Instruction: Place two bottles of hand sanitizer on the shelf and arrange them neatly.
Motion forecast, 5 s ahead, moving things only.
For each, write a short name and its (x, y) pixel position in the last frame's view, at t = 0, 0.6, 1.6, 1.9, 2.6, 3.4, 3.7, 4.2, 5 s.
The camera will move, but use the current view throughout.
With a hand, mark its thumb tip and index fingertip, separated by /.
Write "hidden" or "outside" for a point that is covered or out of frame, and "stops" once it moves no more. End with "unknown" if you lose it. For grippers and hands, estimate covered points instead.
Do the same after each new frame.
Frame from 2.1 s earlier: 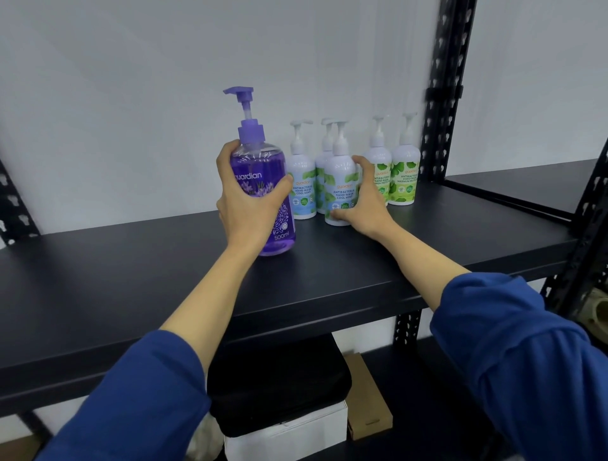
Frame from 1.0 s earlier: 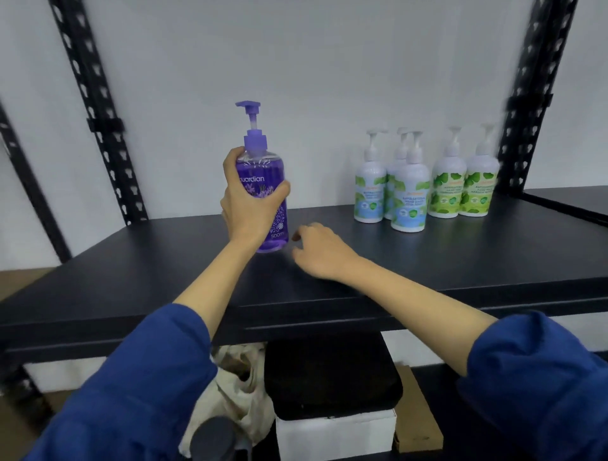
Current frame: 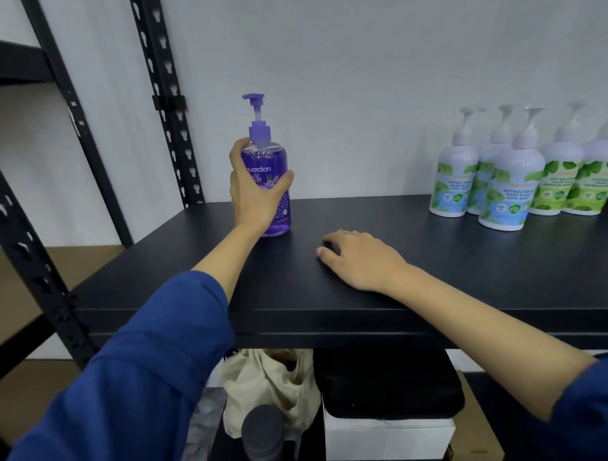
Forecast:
purple pump bottle: (266, 180) (274, 177) (289, 173) (289, 173) (290, 174) (304, 192) stops
left hand: (291, 173)/(249, 142) (292, 210)/(253, 139) (308, 204)/(267, 142) (308, 206)/(270, 144) (305, 211)/(269, 144) (444, 242)/(435, 234) outside outside outside
right hand: (316, 245)/(322, 241) (315, 245)/(324, 245) (315, 245)/(321, 241) (315, 245)/(321, 238) (315, 245)/(321, 241) (539, 272)/(535, 270) outside outside unknown

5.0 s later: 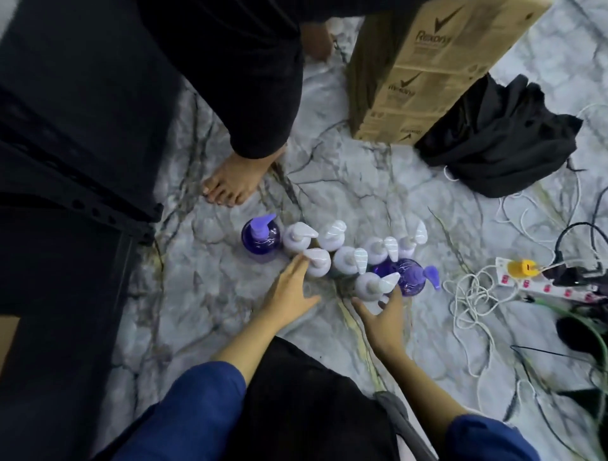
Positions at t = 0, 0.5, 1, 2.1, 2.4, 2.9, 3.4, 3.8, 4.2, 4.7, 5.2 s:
white pump bottle with orange label: (316, 262) (323, 279) (332, 284) hidden hidden hidden hidden hidden hidden hidden hidden
left hand: (321, 298)/(312, 254) (329, 294)/(321, 265) (340, 304)/(334, 269) unknown
right hand: (351, 296)/(377, 279) (342, 303)/(356, 296) (348, 310)/(364, 286) unknown

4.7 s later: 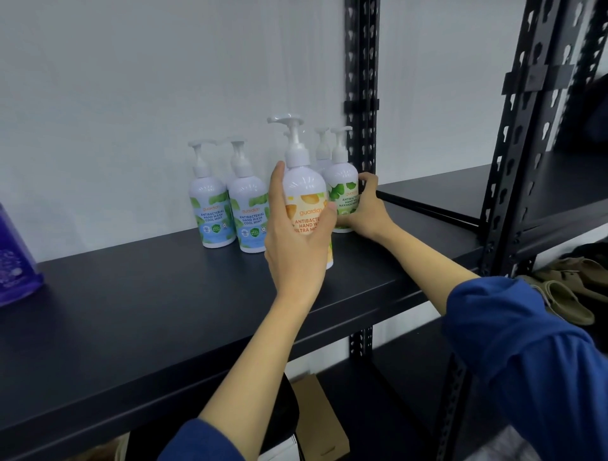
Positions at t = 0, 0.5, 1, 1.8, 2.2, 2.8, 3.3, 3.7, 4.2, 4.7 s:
white pump bottle with orange label: (304, 208) (304, 208) (254, 210) (116, 227) (145, 220) stops
left hand: (331, 204)/(282, 161) (330, 205)/(281, 162) (282, 202)/(231, 166) (146, 218)/(105, 202) (169, 216)/(137, 200) (168, 237)/(128, 199) (165, 247)/(130, 190) (167, 244)/(129, 190) (168, 242)/(129, 189) (167, 256)/(129, 205)
right hand: (330, 219)/(355, 179) (327, 218)/(353, 179) (325, 221)/(336, 202) (153, 294)/(179, 284) stops

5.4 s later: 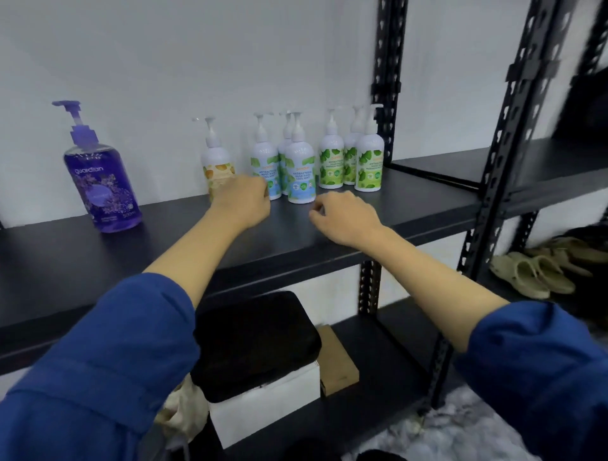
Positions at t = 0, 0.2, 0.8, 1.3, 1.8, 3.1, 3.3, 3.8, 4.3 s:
purple pump bottle: hidden outside outside outside outside (562, 332) (561, 278) (422, 165) (194, 162)
white pump bottle with orange label: hidden outside outside outside outside outside outside (519, 180) (298, 165)
left hand: (262, 192)/(255, 198) (343, 200)/(337, 202) (485, 383)/(485, 378) outside outside (588, 349)/(554, 296) (596, 296)/(557, 242) (463, 167)/(394, 118) (232, 161)/(146, 121)
right hand: (312, 207)/(317, 207) (404, 218)/(408, 226) outside outside outside (607, 363)/outside outside (501, 173)/(554, 140) (277, 162)/(309, 130)

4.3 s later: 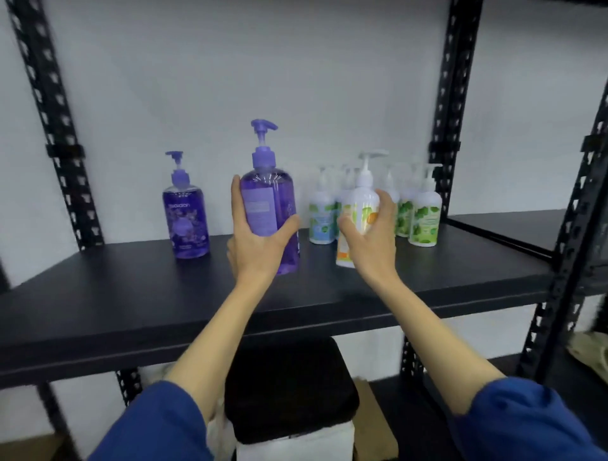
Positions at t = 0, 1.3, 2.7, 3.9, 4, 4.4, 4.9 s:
purple pump bottle: (269, 211) (192, 220) (191, 222) (142, 221) (126, 217) (140, 210) (132, 221)
white pump bottle with orange label: (359, 220) (247, 217) (247, 216) (252, 217) stops
left hand: (302, 213)/(237, 175) (226, 225)/(158, 187) (223, 226)/(159, 188) (176, 219)/(106, 188) (160, 217)/(91, 184) (171, 214)/(120, 180) (156, 231)/(119, 191)
right hand: (340, 215)/(372, 189) (231, 234)/(251, 206) (239, 226)/(254, 194) (216, 266)/(224, 265) stops

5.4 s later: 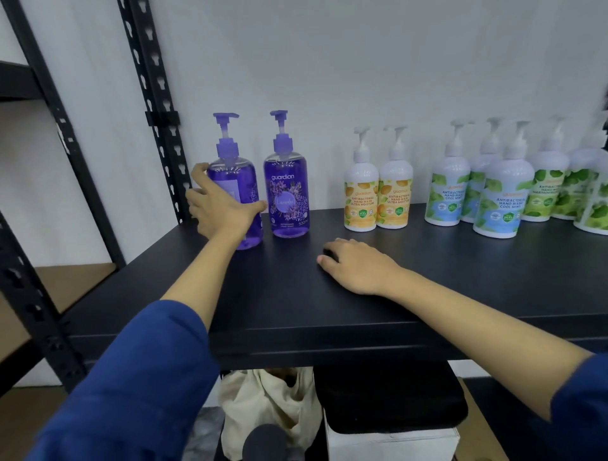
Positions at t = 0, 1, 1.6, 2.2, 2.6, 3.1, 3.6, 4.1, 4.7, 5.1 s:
purple pump bottle: (235, 195) (232, 193) (238, 192) (243, 191) (243, 191) (243, 191) (244, 190) (244, 187) hidden hidden
left hand: (265, 200)/(208, 167) (256, 214)/(209, 178) (263, 211)/(216, 180) (266, 214)/(226, 177) (266, 214)/(230, 178) (267, 214)/(236, 178) (267, 216)/(231, 178) (252, 230)/(244, 227) outside outside
right hand: (316, 254)/(323, 252) (316, 255)/(323, 252) (316, 255)/(323, 251) (316, 254)/(323, 252) (317, 254)/(323, 252) (316, 254)/(323, 252) (316, 253)/(322, 248) (353, 252)/(355, 251) outside unknown

